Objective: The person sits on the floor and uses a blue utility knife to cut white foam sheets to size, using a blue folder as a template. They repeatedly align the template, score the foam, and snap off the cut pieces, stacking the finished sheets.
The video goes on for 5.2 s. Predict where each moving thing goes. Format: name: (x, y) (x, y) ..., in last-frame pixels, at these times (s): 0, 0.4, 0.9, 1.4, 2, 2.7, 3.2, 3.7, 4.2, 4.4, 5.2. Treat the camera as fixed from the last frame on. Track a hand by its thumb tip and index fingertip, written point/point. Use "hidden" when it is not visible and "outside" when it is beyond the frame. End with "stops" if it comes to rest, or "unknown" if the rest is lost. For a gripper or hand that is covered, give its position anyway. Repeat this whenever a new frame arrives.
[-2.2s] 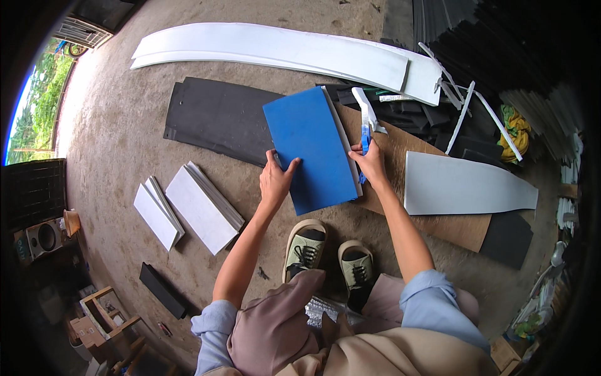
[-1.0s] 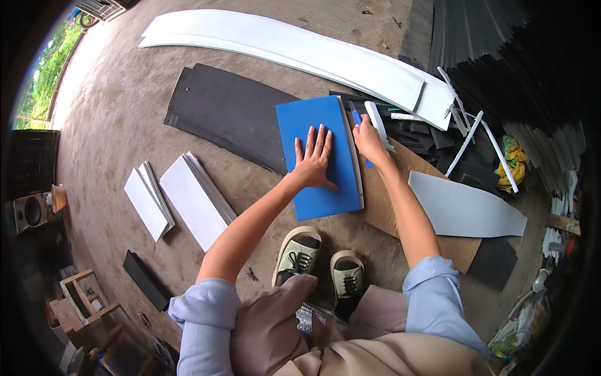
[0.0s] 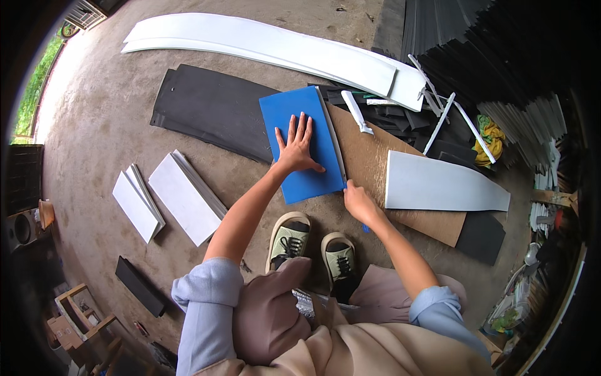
blue rectangular template: (301, 144) (301, 144) (301, 144) (301, 144) (301, 144) (301, 144) (299, 140) (253, 147) (265, 205) stops
blue utility knife: (357, 207) (344, 125) (339, 137) (360, 164) (340, 126) (355, 159) (354, 147) (394, 159) (404, 176) (402, 188) (414, 155)
rectangular white foam piece: (336, 141) (336, 141) (336, 141) (336, 141) (336, 141) (336, 141) (322, 124) (334, 152) (374, 231) (366, 237) (391, 252)
left hand: (321, 174)/(308, 119) (323, 174)/(311, 119) (321, 176)/(308, 120) (323, 171)/(310, 116) (322, 175)/(310, 119) (325, 167)/(308, 116) (333, 140)/(297, 111) (274, 121)/(249, 112) (309, 122)/(299, 101) (300, 143)/(288, 120) (387, 131)/(382, 113)
right hand: (347, 188)/(351, 186) (333, 106)/(341, 109) (325, 120)/(328, 129) (350, 146)/(356, 149) (325, 115)/(325, 122) (347, 150)/(355, 147) (338, 144)/(348, 137) (378, 148)/(390, 145) (399, 164)/(405, 160) (400, 180)/(403, 174) (412, 171)/(410, 165)

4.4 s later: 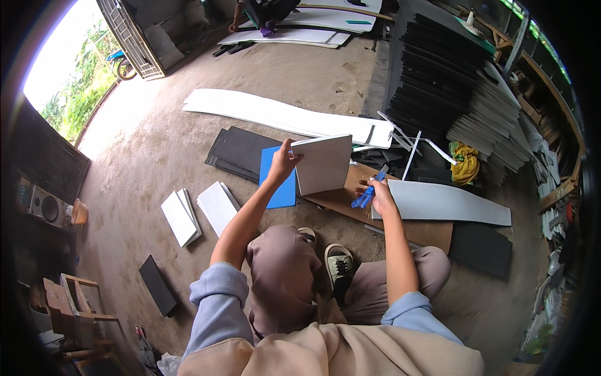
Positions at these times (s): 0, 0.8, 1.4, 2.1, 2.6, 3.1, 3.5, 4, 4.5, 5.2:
blue utility knife: (373, 187) (364, 152) (357, 154) (353, 157) (354, 159) (355, 164) (354, 171) (354, 175) (346, 186) (344, 198)
rectangular white foam piece: (323, 164) (335, 167) (327, 166) (328, 167) (329, 168) (331, 169) (334, 168) (335, 162) (324, 154) (313, 131)
left hand: (302, 156)/(296, 143) (348, 145)/(345, 137) (347, 144)/(345, 134) (343, 149)/(343, 139) (344, 154)/(342, 145) (346, 157)/(346, 148) (344, 158)/(343, 148) (351, 155)/(347, 148) (351, 161)/(346, 156) (350, 158)/(346, 153)
right hand: (369, 181)/(372, 178) (363, 160)/(367, 162) (358, 157)/(362, 169) (356, 160)/(357, 173) (355, 160)/(357, 173) (355, 167)/(359, 177) (353, 175)/(356, 181) (357, 181)/(357, 184) (346, 191)/(348, 189) (343, 199)/(347, 206)

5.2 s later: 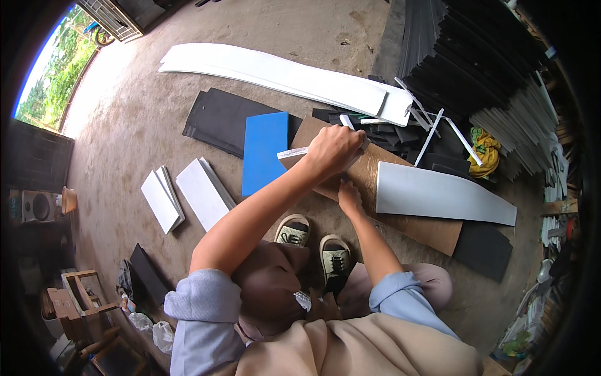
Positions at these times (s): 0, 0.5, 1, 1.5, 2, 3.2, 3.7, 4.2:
blue utility knife: (345, 179) (382, 165) (403, 134) (426, 128) (424, 145) (406, 144) (344, 163) (353, 164)
rectangular white foam piece: (305, 160) (309, 144) (308, 153) (316, 161) (329, 162) (273, 158) (249, 147) (217, 176)
thin white foam strip: hidden hidden (323, 109) (359, 62) (428, 106) (385, 107) (348, 117) (349, 116)
left hand: (359, 149)/(353, 142) (325, 114)/(315, 104) (266, 114)/(262, 109) (265, 134)/(266, 120) (283, 155)/(284, 143) (229, 151)/(226, 147) (216, 162)/(223, 162) (208, 212)/(211, 210)
right hand: (343, 181)/(347, 187) (379, 167)/(394, 175) (383, 151)/(397, 140) (395, 128)/(410, 127) (411, 125)/(411, 125) (395, 131)/(402, 134) (357, 165)/(359, 150) (245, 192)/(252, 182)

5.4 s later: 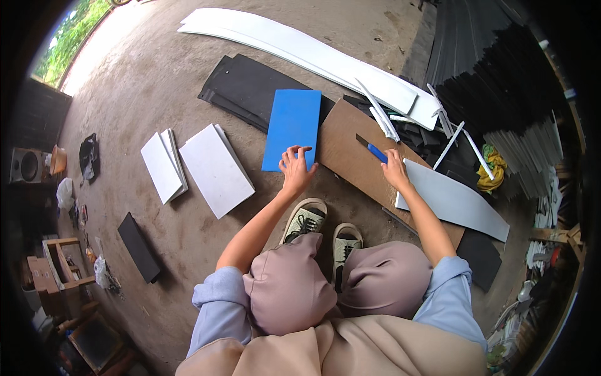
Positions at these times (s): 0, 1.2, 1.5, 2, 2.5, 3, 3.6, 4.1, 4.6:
blue rectangular template: (292, 130) (292, 130) (292, 130) (292, 130) (269, 93) (341, 153) stops
blue utility knife: (374, 150) (441, 207) (443, 191) (379, 158) (378, 158) (402, 174) (397, 163) (396, 163) (399, 168)
long white foam sheet: (453, 200) (453, 202) (427, 190) (395, 175) (398, 171) (426, 185) stops
left hand: (315, 166)/(309, 148) (411, 184)/(404, 176) (364, 164)/(358, 152) (282, 163)/(267, 166) (235, 133)/(229, 127) (297, 140)/(293, 132) (302, 136)/(303, 123) (300, 140)/(300, 127) (295, 140)/(297, 128)
right hand: (384, 162)/(385, 151) (430, 210)/(431, 213) (430, 194)/(431, 197) (366, 170)/(382, 159) (367, 169)/(383, 157) (391, 170)/(396, 174) (385, 170)/(395, 166) stops

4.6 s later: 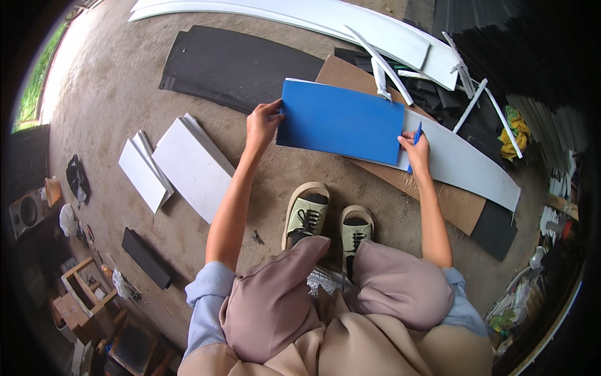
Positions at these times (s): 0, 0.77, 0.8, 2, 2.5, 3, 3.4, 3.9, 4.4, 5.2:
blue utility knife: (416, 141) (413, 139) (415, 141) (488, 158) (410, 141) (400, 147) (400, 158) (404, 154) (402, 147) (412, 153)
left hand: (281, 116)/(281, 100) (280, 114)/(282, 98) (282, 114)/(284, 98) (369, 144)/(378, 122) (375, 166)/(392, 123) stops
right hand: (399, 137)/(407, 135) (394, 140)/(404, 137) (395, 140)/(404, 137) (489, 164)/(488, 177) (408, 135)/(412, 136) (399, 120)/(404, 120) (396, 135)/(395, 137) (404, 135)/(407, 140) (396, 126)/(395, 136) (411, 133)/(412, 138)

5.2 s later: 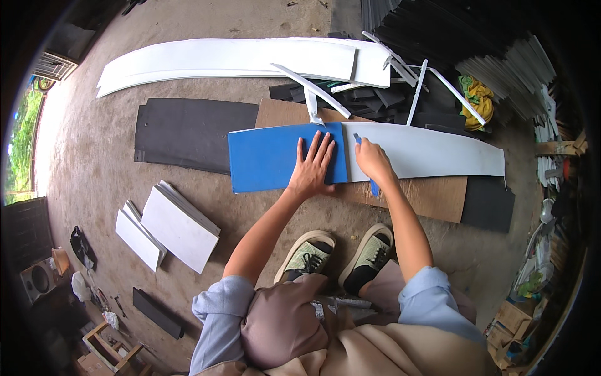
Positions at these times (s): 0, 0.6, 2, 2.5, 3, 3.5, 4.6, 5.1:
blue rectangular template: (286, 157) (286, 157) (252, 140) (250, 155) stops
blue utility knife: (365, 164) (358, 175) (409, 136) (510, 123) (390, 161) (389, 136) (396, 181) (377, 182)
long white foam sheet: (406, 151) (406, 151) (395, 155) (441, 92) (398, 189) (382, 160) (389, 161) (386, 165)
left hand: (333, 188)/(333, 143) (334, 188)/(333, 142) (318, 149)/(312, 110) (248, 93)/(228, 88) (319, 175)/(320, 148) (318, 162)/(317, 152) (356, 164)/(362, 150) (364, 164)/(366, 159)
right hand: (357, 145)/(362, 149) (344, 151)/(347, 163) (393, 141)/(405, 121) (497, 143)/(517, 123) (391, 174)/(395, 156) (386, 148)/(395, 130) (392, 189)/(388, 192) (380, 189)/(378, 193)

